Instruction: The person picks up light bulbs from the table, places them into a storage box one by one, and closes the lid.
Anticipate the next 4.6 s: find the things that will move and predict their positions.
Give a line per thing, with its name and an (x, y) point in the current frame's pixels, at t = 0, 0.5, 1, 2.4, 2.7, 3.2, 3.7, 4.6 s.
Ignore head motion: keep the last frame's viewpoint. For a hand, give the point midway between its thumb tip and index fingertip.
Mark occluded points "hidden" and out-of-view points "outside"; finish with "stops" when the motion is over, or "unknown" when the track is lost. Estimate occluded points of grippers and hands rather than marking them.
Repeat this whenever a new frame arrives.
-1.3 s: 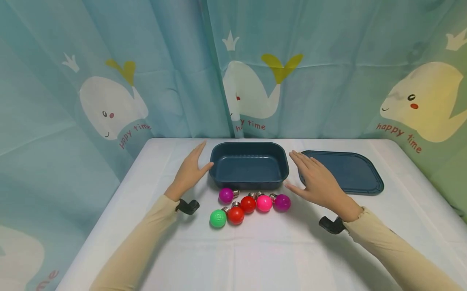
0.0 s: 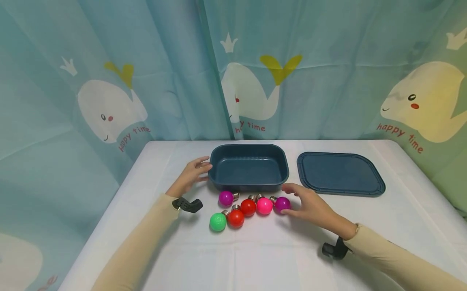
purple light bulb: (282, 205) (282, 205) (282, 205) (283, 202) (284, 203) (285, 202) (289, 199) (291, 186)
right hand: (282, 202) (280, 204) (279, 206) (284, 204) (284, 205) (286, 205) (289, 202) (291, 191)

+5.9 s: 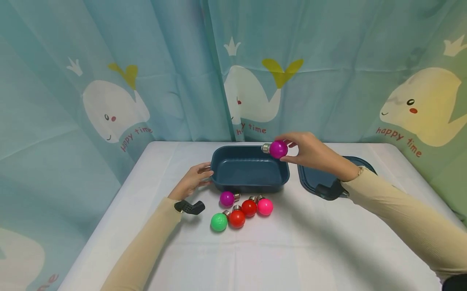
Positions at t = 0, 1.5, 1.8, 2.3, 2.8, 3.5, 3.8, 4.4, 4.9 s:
purple light bulb: (278, 150) (251, 143) (244, 146) (236, 152) (231, 157) (229, 161) stops
right hand: (278, 152) (250, 144) (244, 148) (236, 153) (231, 158) (229, 161) (230, 162) (231, 162) (234, 161)

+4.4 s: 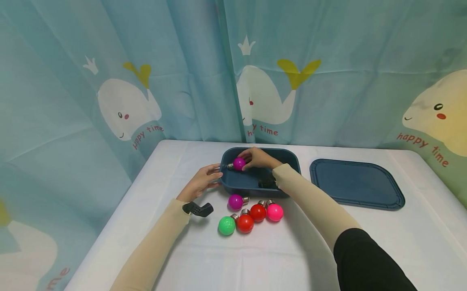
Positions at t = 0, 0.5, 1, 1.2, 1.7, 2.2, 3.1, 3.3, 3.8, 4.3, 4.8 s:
right hand: (241, 164) (245, 163) (253, 160) (257, 158) (266, 155) (277, 160) (288, 192) (287, 197) (284, 206) (278, 209) (275, 213)

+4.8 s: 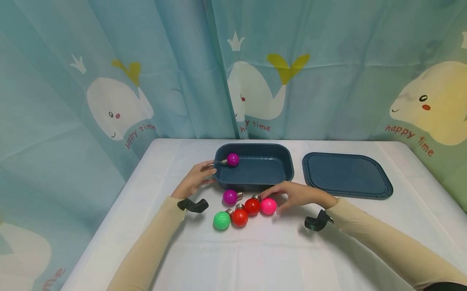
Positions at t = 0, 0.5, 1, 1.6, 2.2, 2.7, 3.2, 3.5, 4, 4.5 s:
pink light bulb: (269, 206) (269, 208) (273, 210) (276, 210) (278, 212) (277, 212) (274, 212) (274, 212) (276, 203) (270, 177)
right hand: (268, 207) (270, 208) (277, 209) (277, 209) (279, 207) (279, 208) (280, 209) (280, 208) (284, 199) (278, 172)

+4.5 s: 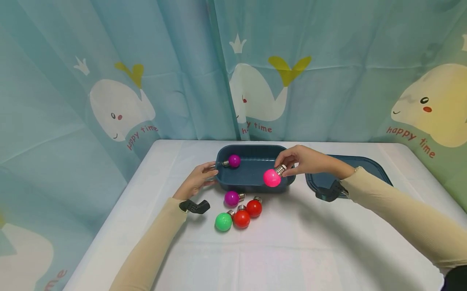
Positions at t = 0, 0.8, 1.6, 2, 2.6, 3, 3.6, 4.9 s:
pink light bulb: (272, 178) (252, 155) (249, 159) stops
right hand: (280, 173) (259, 152) (255, 156) (255, 158) (255, 161) (255, 162) (256, 160) (269, 157)

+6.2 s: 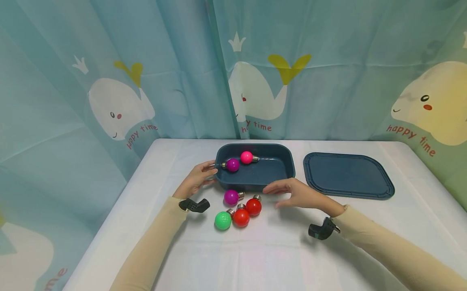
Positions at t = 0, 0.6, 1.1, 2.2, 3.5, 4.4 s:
red light bulb: (254, 207) (254, 207) (254, 206) (261, 213) (268, 214) (282, 202)
right hand: (269, 201) (261, 204) (257, 206) (262, 211) (273, 209) (288, 199)

